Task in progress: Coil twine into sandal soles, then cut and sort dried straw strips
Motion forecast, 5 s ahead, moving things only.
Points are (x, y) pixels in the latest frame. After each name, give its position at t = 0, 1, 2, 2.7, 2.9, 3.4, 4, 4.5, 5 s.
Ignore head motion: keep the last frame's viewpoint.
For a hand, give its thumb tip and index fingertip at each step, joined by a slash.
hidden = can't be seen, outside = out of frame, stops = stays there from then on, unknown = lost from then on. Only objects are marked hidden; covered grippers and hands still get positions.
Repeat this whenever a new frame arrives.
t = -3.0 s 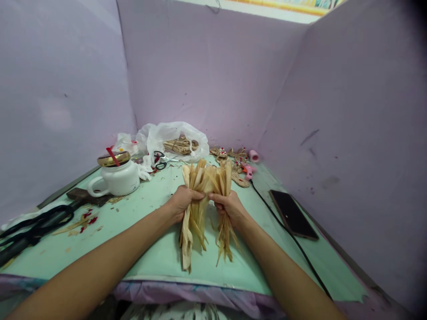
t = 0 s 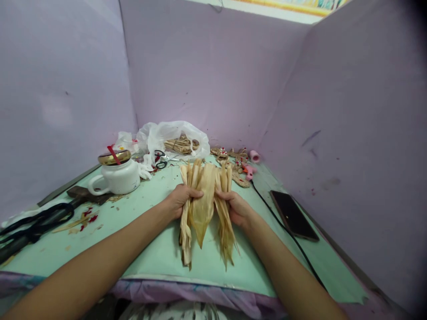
bundle of thin torn husk strips: hidden (220, 210) (243, 199) (223, 208) (220, 210) (219, 210) (219, 210) (230, 205) (257, 191)

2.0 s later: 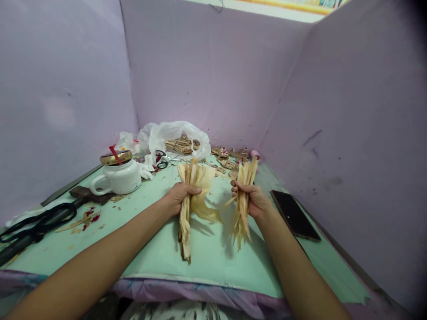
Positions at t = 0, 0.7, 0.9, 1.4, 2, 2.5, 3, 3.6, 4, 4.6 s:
bundle of dried corn husks: (188, 203) (191, 204) (191, 206) (191, 209) (191, 210) (190, 205) (188, 205) (191, 209) (192, 211) (191, 207)
bundle of thin torn husk strips: (244, 199) (224, 208) (221, 210) (220, 210) (220, 210) (231, 205) (258, 191) (225, 212) (222, 214) (227, 211)
left hand: (203, 193)/(206, 186) (208, 195)/(211, 188) (209, 196)/(210, 188) (208, 200)/(211, 193) (209, 199)/(211, 192) (206, 195)/(209, 188) (203, 194)/(205, 189) (210, 199)/(212, 193) (209, 201)/(215, 197) (207, 196)/(212, 190)
right hand: (233, 185)/(237, 182) (215, 195)/(213, 190) (212, 194)/(210, 193) (209, 199)/(213, 197) (209, 198)/(210, 193) (222, 191)/(229, 187) (251, 182)/(256, 175) (208, 197)/(214, 198) (207, 199)/(211, 199) unknown

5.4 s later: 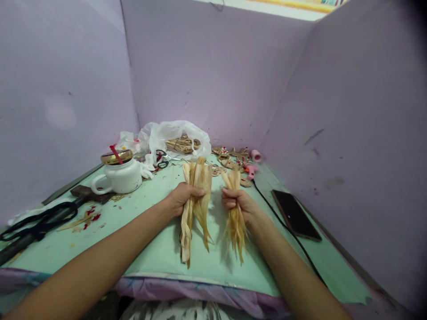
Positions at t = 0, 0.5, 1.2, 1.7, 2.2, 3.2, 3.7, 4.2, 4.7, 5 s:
bundle of thin torn husk strips: (234, 208) (224, 212) (222, 212) (226, 209) (261, 196) (224, 212) (223, 211) (242, 201) (277, 191) (228, 208)
left hand: (206, 195)/(207, 189) (209, 200)/(212, 192) (210, 199)/(216, 194) (208, 198)/(212, 191) (205, 197)/(207, 190) (209, 202)/(214, 196) (209, 201)/(213, 194) (203, 195)/(207, 189) (202, 195)/(204, 191) (206, 198)/(210, 192)
right hand: (223, 188)/(231, 189) (208, 197)/(216, 197) (208, 196)/(213, 201) (213, 193)/(212, 193) (253, 177)/(252, 175) (207, 198)/(211, 201) (210, 197)/(208, 194) (238, 183)/(240, 182) (266, 176)/(267, 172) (220, 191)/(221, 188)

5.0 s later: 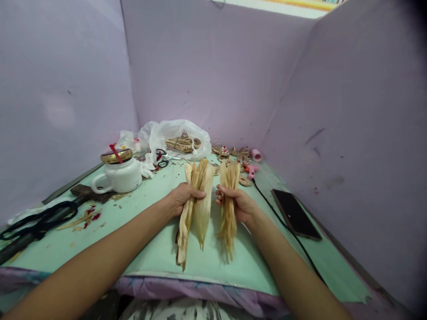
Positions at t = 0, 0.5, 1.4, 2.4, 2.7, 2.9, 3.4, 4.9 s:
bundle of thin torn husk strips: (229, 207) (222, 209) (242, 197) (225, 213) (228, 213) (232, 210) (226, 210) (226, 210)
right hand: (220, 190)/(221, 187) (208, 198)/(207, 189) (236, 185)/(239, 179) (206, 200)/(209, 198) (210, 201)/(214, 198) (215, 198)/(221, 196) (212, 195)/(216, 193) (211, 192)/(217, 195)

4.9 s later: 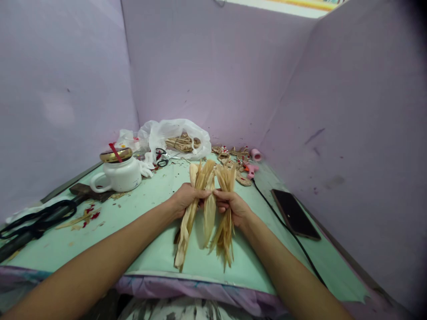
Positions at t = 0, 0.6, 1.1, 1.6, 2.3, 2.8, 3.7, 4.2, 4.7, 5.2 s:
bundle of thin torn husk strips: (226, 210) (225, 210) (225, 211) (223, 212) (230, 205) (281, 197) (230, 205) (226, 204) stops
left hand: (213, 195)/(212, 194) (210, 198)/(212, 195) (209, 197)/(210, 196) (208, 200)/(213, 199) (202, 188)/(205, 189) (200, 188)/(198, 187) (207, 193)/(211, 194) (211, 196)/(213, 197) (213, 194)/(215, 199) (208, 196)/(212, 193)
right hand: (211, 192)/(217, 195) (209, 194)/(212, 196) (210, 196)/(213, 199) (210, 198)/(210, 201) (221, 187)/(221, 186) (275, 171)/(277, 170) (223, 192)/(226, 186) (212, 186)/(220, 190) (216, 186)/(217, 188) (215, 186)/(217, 186)

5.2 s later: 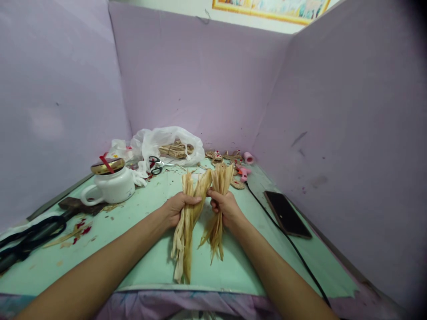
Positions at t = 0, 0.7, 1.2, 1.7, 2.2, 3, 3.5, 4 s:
bundle of dried corn husks: (187, 220) (188, 220) (187, 219) (186, 216) (186, 212) (187, 217) (188, 219) (173, 211)
left hand: (201, 202)/(205, 199) (205, 200)/(205, 200) (201, 200)/(205, 195) (197, 195)/(205, 195) (196, 194)/(200, 190) (199, 197)/(207, 195) (201, 200)/(204, 195) (191, 193)/(188, 191)

